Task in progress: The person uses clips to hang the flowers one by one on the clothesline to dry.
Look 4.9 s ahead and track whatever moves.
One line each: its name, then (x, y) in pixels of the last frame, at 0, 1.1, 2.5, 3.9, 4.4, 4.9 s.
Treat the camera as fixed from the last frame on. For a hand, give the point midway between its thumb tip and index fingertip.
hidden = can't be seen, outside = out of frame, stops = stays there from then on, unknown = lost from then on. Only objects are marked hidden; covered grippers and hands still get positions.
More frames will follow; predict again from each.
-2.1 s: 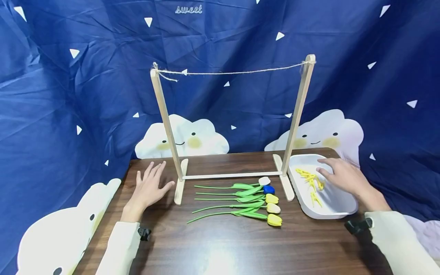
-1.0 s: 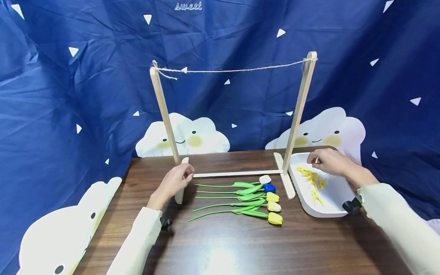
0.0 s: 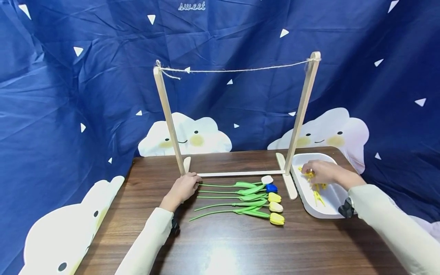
white tulip: (239, 186) (240, 185) (244, 173) (212, 153) (205, 148) (204, 129)
yellow clothespin: (310, 175) (308, 175) (299, 160) (248, 124) (239, 105) (226, 78)
left hand: (204, 182) (204, 183) (221, 158) (223, 122) (218, 108) (210, 91)
right hand: (311, 178) (314, 180) (300, 162) (252, 125) (244, 105) (231, 75)

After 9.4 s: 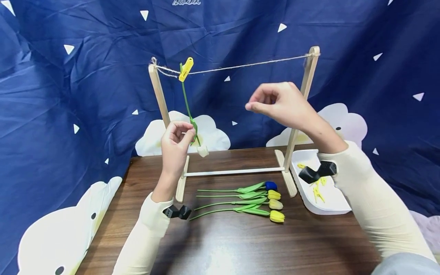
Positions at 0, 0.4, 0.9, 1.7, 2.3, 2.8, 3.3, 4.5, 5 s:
blue tulip: (241, 190) (241, 190) (241, 190) (241, 190) (241, 190) (241, 190) (241, 187) (238, 170) (233, 163)
yellow clothespin: (302, 167) (302, 167) (302, 167) (302, 167) (304, 169) (304, 167) (304, 164) (291, 148) (275, 136)
left hand: (197, 129) (202, 150) (203, 174) (204, 188) (204, 190) (203, 191) (208, 183) (225, 153) (232, 138)
right hand: (254, 107) (285, 133) (309, 153) (314, 165) (315, 173) (313, 172) (314, 167) (295, 147) (280, 134)

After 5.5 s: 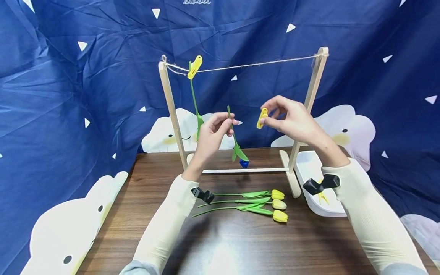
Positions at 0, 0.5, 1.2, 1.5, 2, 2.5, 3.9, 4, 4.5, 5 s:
blue tulip: (236, 144) (233, 129) (228, 116) (224, 113) (221, 111) (222, 112) (220, 117) stops
yellow clothespin: (262, 118) (249, 91) (234, 64) (228, 62) (222, 64) (221, 69) stops
left hand: (238, 119) (236, 98) (230, 80) (227, 78) (225, 76) (223, 77) (221, 90) (222, 94) (229, 127) (227, 158)
right hand: (267, 115) (253, 86) (240, 59) (235, 56) (229, 58) (227, 62) (246, 77) (248, 87) (270, 132) (298, 156)

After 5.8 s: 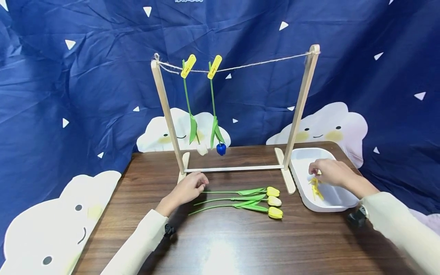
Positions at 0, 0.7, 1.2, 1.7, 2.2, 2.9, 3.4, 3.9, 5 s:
yellow tulip: (242, 192) (242, 192) (242, 193) (241, 187) (244, 182) (249, 174) (245, 159) (244, 133) (239, 115)
yellow clothespin: (313, 181) (315, 180) (311, 179) (307, 177) (310, 167) (306, 153) (287, 136) (274, 114) (258, 64)
left hand: (211, 184) (205, 193) (204, 193) (205, 183) (212, 169) (233, 154) (248, 142) (253, 110) (245, 80)
right hand: (318, 176) (322, 182) (318, 182) (310, 180) (312, 168) (307, 154) (292, 135) (280, 112) (265, 59)

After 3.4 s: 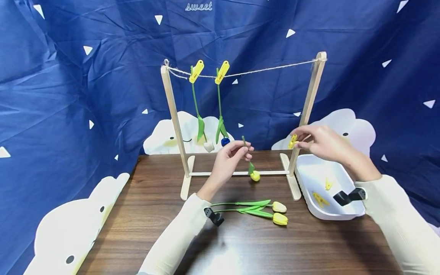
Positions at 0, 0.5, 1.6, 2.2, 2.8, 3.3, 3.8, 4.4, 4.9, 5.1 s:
yellow tulip: (250, 163) (250, 137) (245, 120) (241, 119) stops
yellow clothespin: (293, 141) (280, 119) (264, 69) (257, 63) (250, 67) (244, 72) stops
left hand: (253, 147) (260, 115) (252, 85) (249, 84) (248, 84) (248, 83) (248, 84) (247, 85) (246, 87) (245, 88)
right hand: (298, 140) (286, 117) (272, 64) (265, 57) (259, 58) (254, 62) (253, 66) (253, 65) (265, 71) (269, 76)

